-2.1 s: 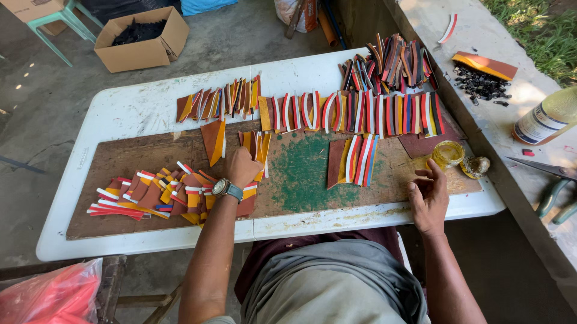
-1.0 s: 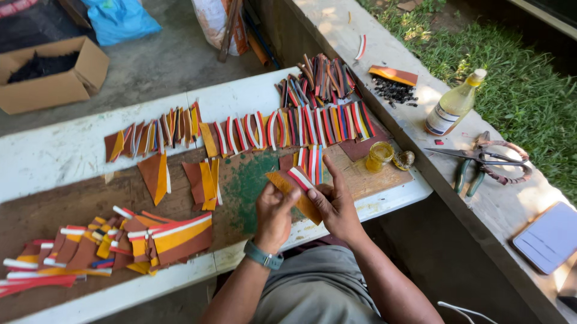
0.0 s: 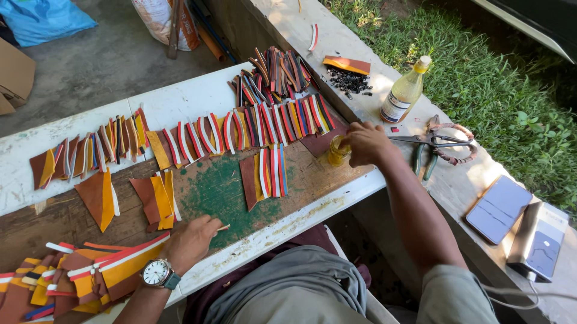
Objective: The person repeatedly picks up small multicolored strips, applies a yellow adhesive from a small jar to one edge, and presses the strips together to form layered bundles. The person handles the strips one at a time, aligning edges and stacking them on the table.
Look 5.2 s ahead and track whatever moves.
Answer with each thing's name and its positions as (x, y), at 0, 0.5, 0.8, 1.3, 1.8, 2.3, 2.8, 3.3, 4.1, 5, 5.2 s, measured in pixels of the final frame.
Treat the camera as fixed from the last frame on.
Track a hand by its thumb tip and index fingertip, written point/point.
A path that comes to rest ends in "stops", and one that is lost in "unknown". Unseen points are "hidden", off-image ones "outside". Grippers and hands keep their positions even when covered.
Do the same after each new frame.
yellow-faced layered strip bundle: (222, 229) (246, 223) (257, 227) (253, 230) (256, 224) (259, 229) (248, 219) (251, 195) (244, 201) (264, 204) (260, 201)
left hand: (215, 230)/(215, 228) (245, 206)/(247, 198) (257, 208)/(259, 198) (252, 208)/(254, 199) (252, 209)/(252, 196) (255, 214)/(251, 193) (244, 208)/(236, 187) (261, 203)/(256, 185) (247, 203)/(245, 183) (266, 207)/(268, 187) (263, 205)/(264, 185)
right hand: (355, 166)/(340, 150) (327, 233)/(310, 192) (290, 239)/(271, 195) (286, 236)/(274, 201) (281, 245)/(264, 206) (279, 238)/(264, 200) (274, 249)/(266, 216) (273, 218)/(286, 172) (349, 169)/(339, 147) (300, 239)/(284, 207) (295, 236)/(284, 201)

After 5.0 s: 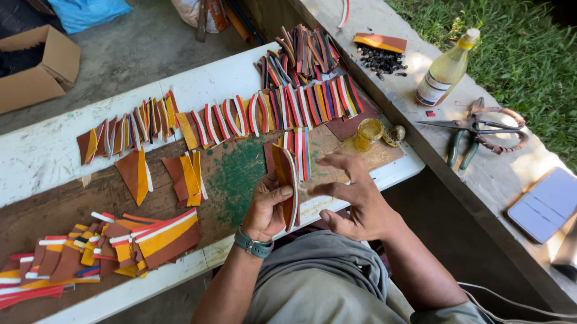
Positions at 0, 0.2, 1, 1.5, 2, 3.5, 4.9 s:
yellow-faced layered strip bundle: (287, 184) (283, 181) (271, 164) (272, 166) (264, 160) (275, 156) (268, 174)
left hand: (289, 186)/(292, 168) (286, 185)/(287, 166) (285, 186)/(278, 162) (281, 189)/(280, 165) (272, 181)/(269, 159) (292, 170)/(285, 154) (274, 190)/(275, 176)
right hand: (321, 218)/(306, 186) (316, 216)/(307, 180) (299, 200)/(313, 160) (305, 214)/(298, 175) (302, 229)/(294, 193) (330, 191)/(346, 150) (303, 240)/(293, 208)

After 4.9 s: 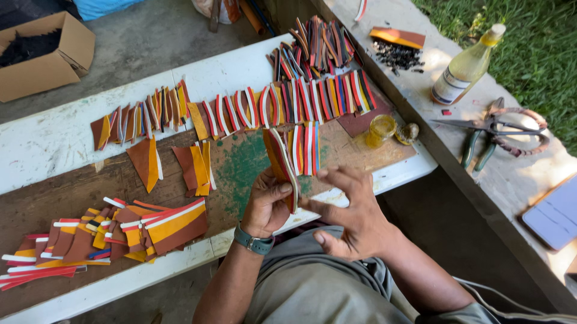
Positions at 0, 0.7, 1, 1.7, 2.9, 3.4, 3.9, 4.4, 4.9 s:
yellow-faced layered strip bundle: (281, 167) (280, 176) (279, 172) (298, 196) (282, 157) (279, 153) stops
brown-faced layered strip bundle: (190, 169) (190, 169) (190, 169) (190, 169) (190, 169) (194, 161) (194, 160) (202, 162) (268, 191)
left hand: (287, 184)/(288, 170) (286, 192)/(288, 168) (284, 190)/(287, 164) (293, 212)/(303, 176) (286, 165)/(259, 141) (207, 172)/(200, 168) (210, 174)/(198, 171) (206, 178)/(197, 172) (244, 185)/(252, 176)
right hand: (316, 235)/(307, 202) (316, 238)/(301, 206) (313, 258)/(299, 226) (325, 207)/(314, 173) (351, 161)/(354, 140) (350, 161)/(353, 140) (348, 161)/(353, 141) (346, 163)/(351, 142) (295, 189)/(302, 145)

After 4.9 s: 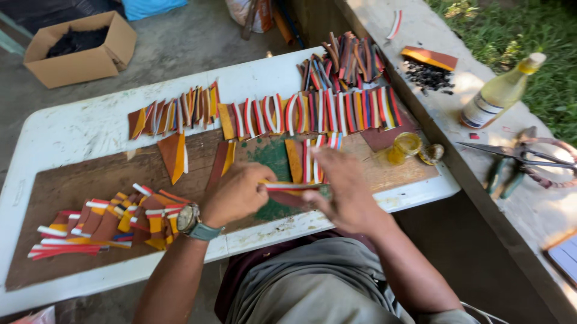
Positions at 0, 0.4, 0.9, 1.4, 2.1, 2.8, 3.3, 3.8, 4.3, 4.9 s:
brown-faced layered strip bundle: (290, 192) (313, 189) (278, 196) (280, 194) (315, 206) (314, 216) (316, 217) (318, 212) (313, 193) (305, 181)
left hand: (262, 185)/(271, 177) (308, 179)/(307, 166) (262, 197)/(263, 197) (265, 198)/(265, 199) (307, 190)/(313, 181) (306, 196)/(316, 187) (309, 195)/(318, 188) (308, 189)/(314, 181) (298, 176)/(299, 170) (298, 184)/(296, 170)
right hand: (313, 194)/(325, 151) (316, 183)/(338, 145) (409, 164)/(406, 138) (421, 162)/(414, 136) (345, 224)/(330, 183) (340, 215)/(338, 171) (338, 203)/(335, 166) (334, 226)/(329, 187) (328, 231)/(331, 203) (408, 162)/(413, 131)

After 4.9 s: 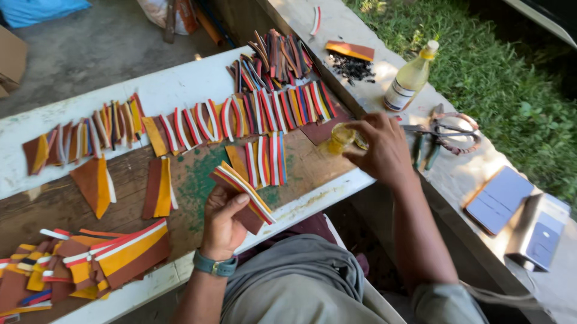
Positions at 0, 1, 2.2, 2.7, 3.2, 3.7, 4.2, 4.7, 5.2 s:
brown-faced layered strip bundle: (243, 197) (298, 213) (264, 235) (266, 232) (251, 227) (239, 218) hidden (207, 233) (213, 236)
left hand: (243, 195)/(239, 180) (269, 198)/(270, 177) (258, 194)/(255, 176) (259, 194)/(255, 177) (248, 181)/(242, 166) (257, 191)/(249, 167) (251, 197)/(248, 180) (247, 204)/(247, 185) (252, 209)/(251, 186)
right hand: (347, 155)/(346, 126) (316, 236)/(290, 202) (299, 232)/(282, 211) (290, 232)/(280, 195) (277, 218)/(286, 176) (278, 209)/(294, 169) (285, 243)/(274, 210) (287, 256)/(269, 222) (281, 251)/(268, 215)

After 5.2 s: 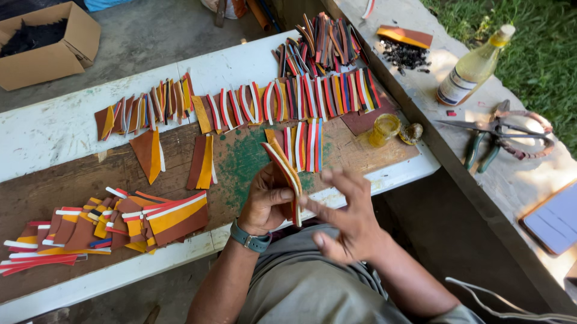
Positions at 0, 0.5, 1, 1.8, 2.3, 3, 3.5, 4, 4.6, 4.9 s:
brown-faced layered strip bundle: (286, 179) (289, 200) (257, 191) (279, 152) (272, 151) stops
brown-faced layered strip bundle: (202, 162) (202, 162) (202, 162) (202, 162) (206, 156) (268, 195) (286, 181) (273, 169) (240, 165) (243, 169)
left hand: (290, 192)/(291, 170) (293, 201)/(298, 176) (270, 192)/(268, 168) (277, 163)/(248, 135) (219, 168)/(204, 169) (244, 194)/(248, 192) (294, 177)/(288, 160) (280, 164)/(275, 156) (236, 181)/(229, 177) (235, 179)/(231, 177)
right hand: (315, 235)/(306, 198) (318, 219)/(307, 183) (342, 173)/(334, 143) (350, 163)/(356, 143) (348, 162)/(353, 142) (295, 195)/(302, 152) (304, 185)/(324, 145) (309, 190)/(332, 150) (386, 148)/(394, 118) (388, 153)/(385, 127)

